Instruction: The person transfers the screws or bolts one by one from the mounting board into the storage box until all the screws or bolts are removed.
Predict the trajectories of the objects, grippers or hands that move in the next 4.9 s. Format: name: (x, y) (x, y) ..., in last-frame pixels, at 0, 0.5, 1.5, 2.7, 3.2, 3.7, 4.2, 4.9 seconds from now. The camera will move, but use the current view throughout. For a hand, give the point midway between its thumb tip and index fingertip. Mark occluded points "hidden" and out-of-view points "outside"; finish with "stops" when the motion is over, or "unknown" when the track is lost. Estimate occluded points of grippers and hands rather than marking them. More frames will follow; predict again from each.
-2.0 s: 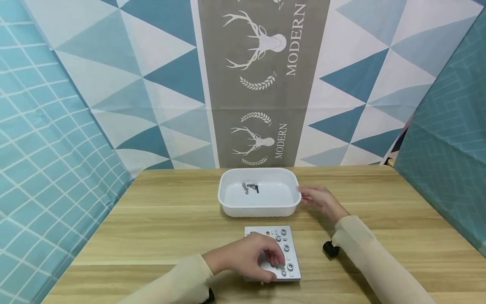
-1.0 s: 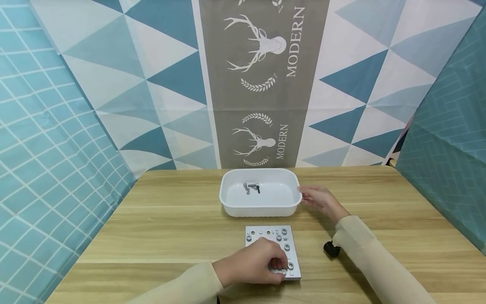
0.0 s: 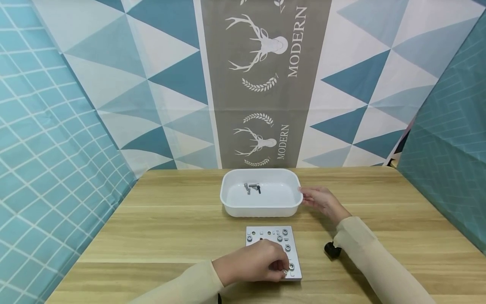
slim silver bolt: (285, 272) (285, 270) (285, 263) (263, 209) (264, 200) (259, 188) (254, 182) (253, 193)
left hand: (281, 277) (282, 277) (280, 263) (257, 207) (258, 197) (254, 185) (249, 177) (249, 188)

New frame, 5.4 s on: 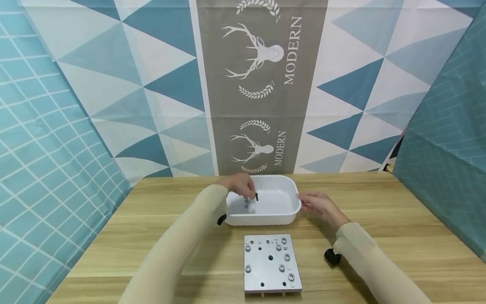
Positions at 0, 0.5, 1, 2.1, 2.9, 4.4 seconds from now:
left hand: (249, 199) (253, 207) (266, 218) (285, 269) (287, 278) (289, 280)

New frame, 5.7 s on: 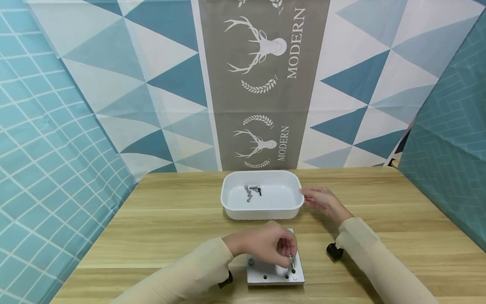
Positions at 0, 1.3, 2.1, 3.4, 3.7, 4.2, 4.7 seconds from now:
silver socket-head bolt: (291, 261) (281, 248) (270, 231) (258, 194) (255, 188) (253, 180) (255, 187)
left hand: (286, 262) (275, 248) (264, 229) (252, 192) (248, 187) (247, 179) (250, 184)

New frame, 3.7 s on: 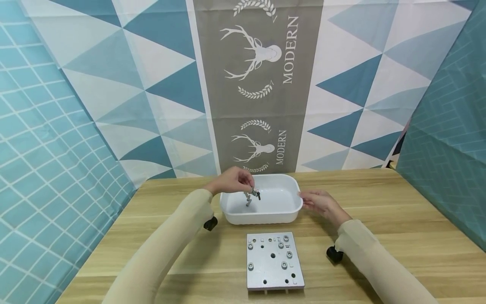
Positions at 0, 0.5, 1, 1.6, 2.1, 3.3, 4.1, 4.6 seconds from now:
left hand: (247, 190) (245, 183) (249, 188) (251, 193) (262, 208) (288, 259) (288, 260) (287, 256)

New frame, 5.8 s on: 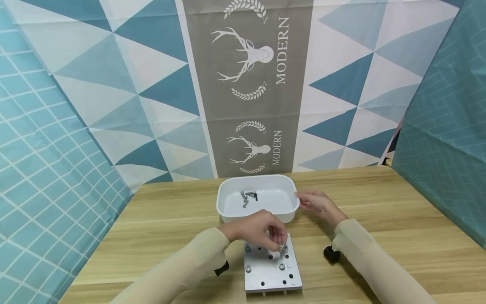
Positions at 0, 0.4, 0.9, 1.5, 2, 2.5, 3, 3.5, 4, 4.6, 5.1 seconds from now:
silver socket-head bolt: (283, 248) (276, 242) (266, 230) (255, 215) (247, 200) (250, 192) (251, 192) (251, 196) (247, 202) stops
left hand: (278, 249) (272, 242) (261, 230) (250, 215) (242, 199) (243, 190) (245, 190) (246, 196) (246, 193) (260, 205) (270, 226)

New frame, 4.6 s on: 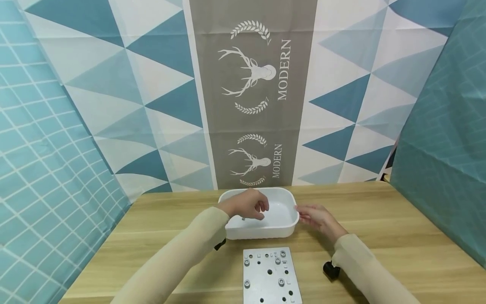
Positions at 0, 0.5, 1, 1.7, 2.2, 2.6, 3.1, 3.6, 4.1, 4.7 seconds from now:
short silver socket-head bolt: (283, 253) (283, 253) (283, 253) (282, 251) (283, 251) (283, 250) (281, 248) (277, 244) (271, 234) (264, 222)
left hand: (261, 216) (270, 237) (279, 254) (280, 257) (281, 256) (280, 253) (278, 252) (275, 246) (268, 236) (260, 223)

